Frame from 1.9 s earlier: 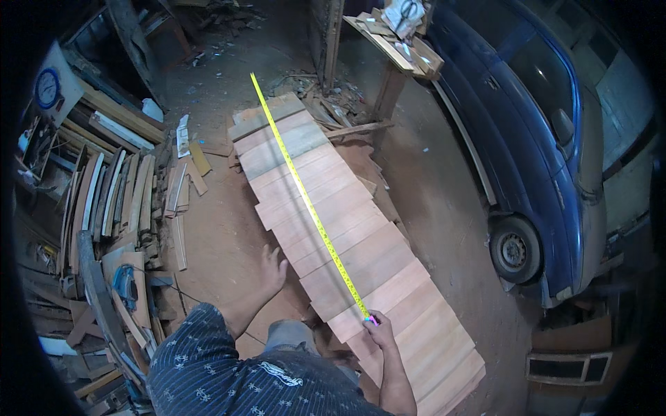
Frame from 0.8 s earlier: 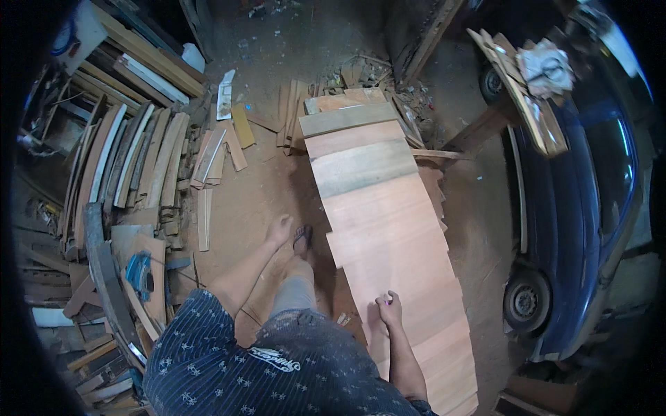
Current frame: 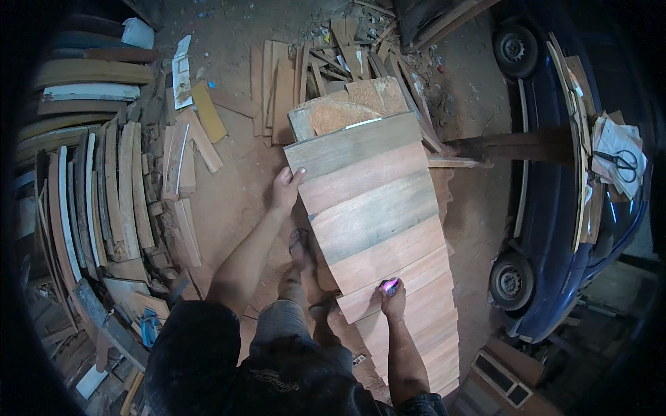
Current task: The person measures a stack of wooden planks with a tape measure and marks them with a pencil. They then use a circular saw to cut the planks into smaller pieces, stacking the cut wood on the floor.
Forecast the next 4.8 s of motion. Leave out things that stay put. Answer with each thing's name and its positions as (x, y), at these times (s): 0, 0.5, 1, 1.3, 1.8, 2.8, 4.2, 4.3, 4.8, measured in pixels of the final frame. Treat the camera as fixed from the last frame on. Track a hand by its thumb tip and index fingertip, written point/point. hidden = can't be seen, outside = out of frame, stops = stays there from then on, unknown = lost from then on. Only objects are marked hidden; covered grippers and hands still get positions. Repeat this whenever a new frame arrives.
grey-faced plank with white edge strip: (354, 147) (360, 157) (400, 207) (399, 230) (394, 250) (391, 283) (357, 290) (344, 301) (283, 359)
reddish plank with grey edge: (363, 177) (363, 177) (363, 177) (359, 178) (367, 183) (345, 240) (332, 167) stops
left hand: (303, 171)/(303, 168) (332, 190)/(327, 184) (354, 270)/(352, 257) (304, 184)/(297, 179) (323, 206)/(316, 191) (321, 266)/(321, 269) (324, 284)/(330, 271) (312, 302)/(315, 287) (284, 381)/(283, 370)
right hand: (379, 289)/(398, 279) (382, 285)/(403, 277) (399, 222)/(382, 219) (399, 247)/(376, 235) (394, 271)/(373, 261) (398, 297)/(381, 293) (368, 331)/(368, 315) (361, 341)/(361, 323) (305, 380)/(302, 364)

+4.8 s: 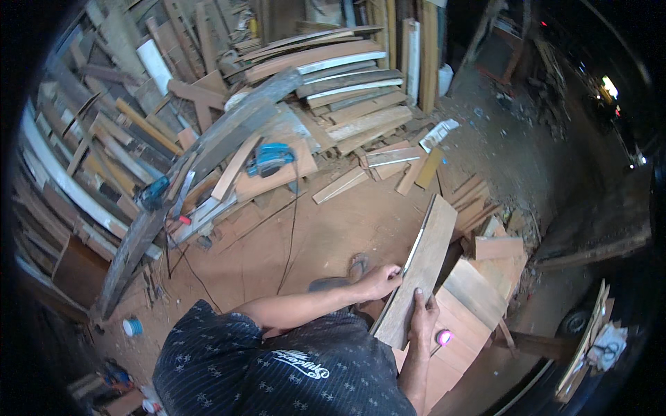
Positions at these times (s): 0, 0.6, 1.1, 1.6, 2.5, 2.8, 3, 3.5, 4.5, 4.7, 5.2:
grey-faced plank with white edge strip: (418, 270) (381, 264) (335, 245) (322, 228) (375, 368) (378, 400) (380, 407) stops
teal circular saw with wooden fence: (154, 193) (154, 193) (158, 193) (158, 207) (253, 224) (379, 315) (415, 364) outside outside outside outside
left hand: (402, 279)/(403, 277) (222, 186)/(224, 187) (149, 189)/(152, 193) (149, 195)/(145, 207) (225, 209)/(227, 212) (364, 284)/(362, 285) (413, 336)/(409, 336) outside outside outside outside
right hand: (420, 292)/(420, 287) (374, 267)/(374, 272) (321, 242)/(320, 253) (307, 232)/(312, 241) (366, 386)/(368, 384) (367, 410)/(365, 409) (366, 415)/outside outside outside outside outside

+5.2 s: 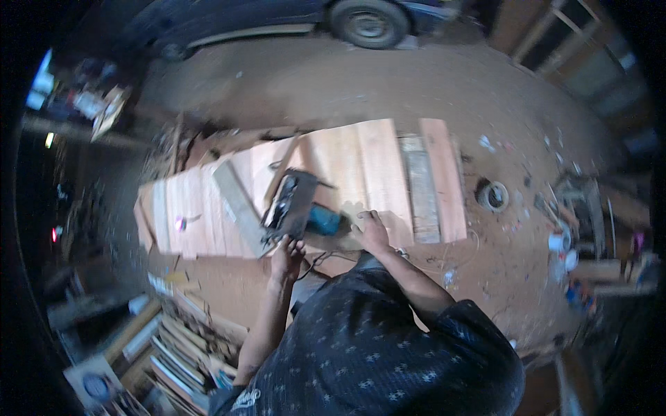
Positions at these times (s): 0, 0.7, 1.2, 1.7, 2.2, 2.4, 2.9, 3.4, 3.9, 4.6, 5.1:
teal circular saw with wooden fence: (297, 206) (293, 211) (283, 212) (283, 213) (285, 218) (290, 215) (294, 222) (296, 223) (291, 223) (288, 225) (277, 219)
left hand: (285, 235)/(293, 237) (264, 224)/(270, 228) (274, 228)/(273, 225) (274, 226)/(274, 223) (278, 226)/(277, 223) (280, 225)/(278, 224) (286, 210)/(277, 215) (282, 204)/(277, 218) (267, 210)/(276, 218) (251, 240)/(260, 246) (272, 265)/(280, 278)
right hand: (353, 229)/(361, 214) (295, 236)/(303, 247) (278, 233)/(273, 242) (282, 240)/(287, 240) (289, 253)/(297, 247) (297, 254)/(310, 247) (290, 258)/(307, 249) (269, 249)/(281, 249) (279, 246)/(273, 250) (289, 251)/(278, 254) (343, 196)/(342, 203)

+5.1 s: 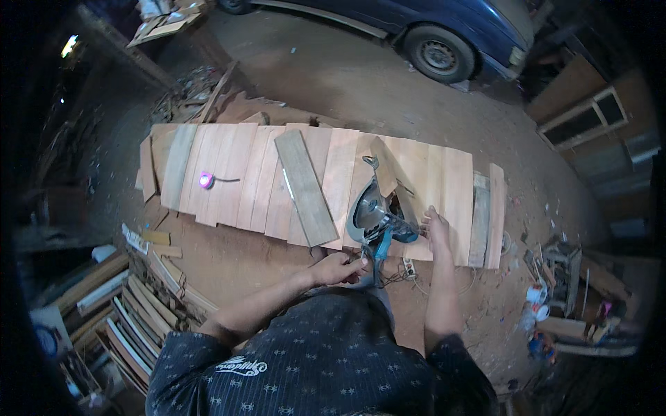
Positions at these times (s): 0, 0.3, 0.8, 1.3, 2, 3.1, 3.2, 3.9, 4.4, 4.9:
teal circular saw with wooden fence: (379, 213) (384, 219) (378, 214) (359, 232) (244, 213) (249, 202) (252, 202) stops
left hand: (366, 260)/(358, 275) (381, 267)/(377, 282) (349, 233)/(349, 233) (320, 234)/(326, 231) (228, 189)/(236, 199) (274, 223)/(274, 224) (276, 220)/(278, 222) (273, 220)/(273, 219) (275, 218)/(279, 215) (273, 217)/(281, 213)
right hand: (431, 208)/(422, 214) (396, 187)/(386, 187) (389, 203)/(376, 203) (403, 219)/(404, 220) (288, 218)/(299, 208) (286, 191)/(289, 197) (289, 185)/(292, 189) (286, 173)/(289, 180) (286, 174)/(288, 179) (287, 185)/(288, 190)

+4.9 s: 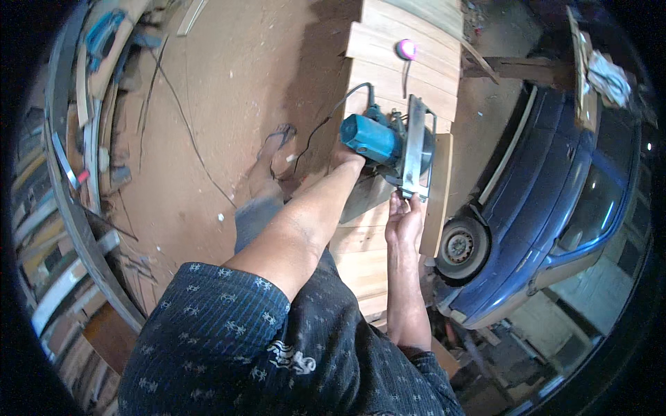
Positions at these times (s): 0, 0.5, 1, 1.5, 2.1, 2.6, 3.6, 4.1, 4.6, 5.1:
grey-faced plank with white edge strip: (367, 196) (367, 196) (385, 174) (403, 223) (403, 287) (402, 325) (390, 264) (388, 255) (388, 257) (387, 267)
teal circular saw with wooden fence: (396, 147) (409, 153) (413, 157) (432, 207) stops
left hand: (350, 131)/(352, 136) (373, 161)/(367, 160) (385, 164)/(382, 151) (391, 224)/(382, 220) (414, 289)/(412, 277) (387, 327)/(415, 307) (407, 239)/(398, 230) (402, 223)/(393, 215) (406, 233)/(398, 221) (390, 292)/(388, 281)
right hand: (417, 195)/(408, 189) (389, 202)/(385, 200) (345, 194)/(362, 205) (381, 248)/(386, 245) (383, 349)/(395, 343) (415, 370)/(417, 363) (369, 339)/(397, 326) (370, 339)/(398, 326) (371, 339)/(400, 325) (355, 333)/(393, 320)

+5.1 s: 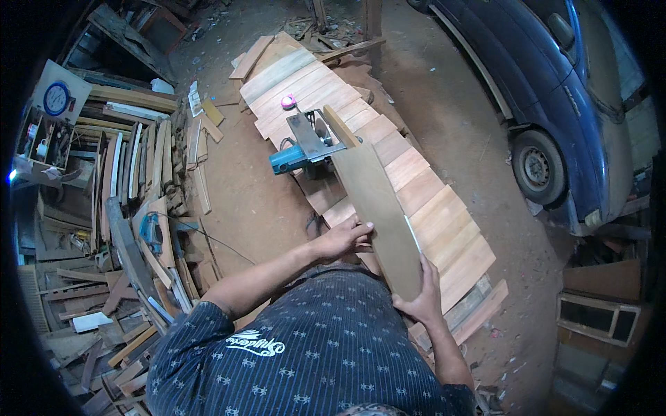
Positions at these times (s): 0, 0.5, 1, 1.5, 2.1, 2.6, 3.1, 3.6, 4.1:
grey-faced plank with white edge strip: (382, 218) (418, 241) (416, 247) stops
teal circular saw with wooden fence: (308, 144) (315, 140) (315, 141) (317, 139) (324, 136) (325, 136) (324, 134) stops
left hand: (369, 226)/(373, 223) (305, 159)/(296, 160) (305, 153)/(299, 169) (301, 148)/(300, 164) (322, 135)/(316, 143) (323, 136)/(317, 143) (326, 132)/(319, 140) (321, 144)/(320, 154) (318, 142)/(318, 155)
right hand: (396, 297)/(425, 257) (389, 259)/(404, 248) (314, 165)/(306, 163) (316, 157)/(304, 158) (322, 147)/(329, 150) (321, 147)/(329, 152) (325, 145)/(330, 149) (328, 151)/(323, 148) (317, 152)/(319, 153)

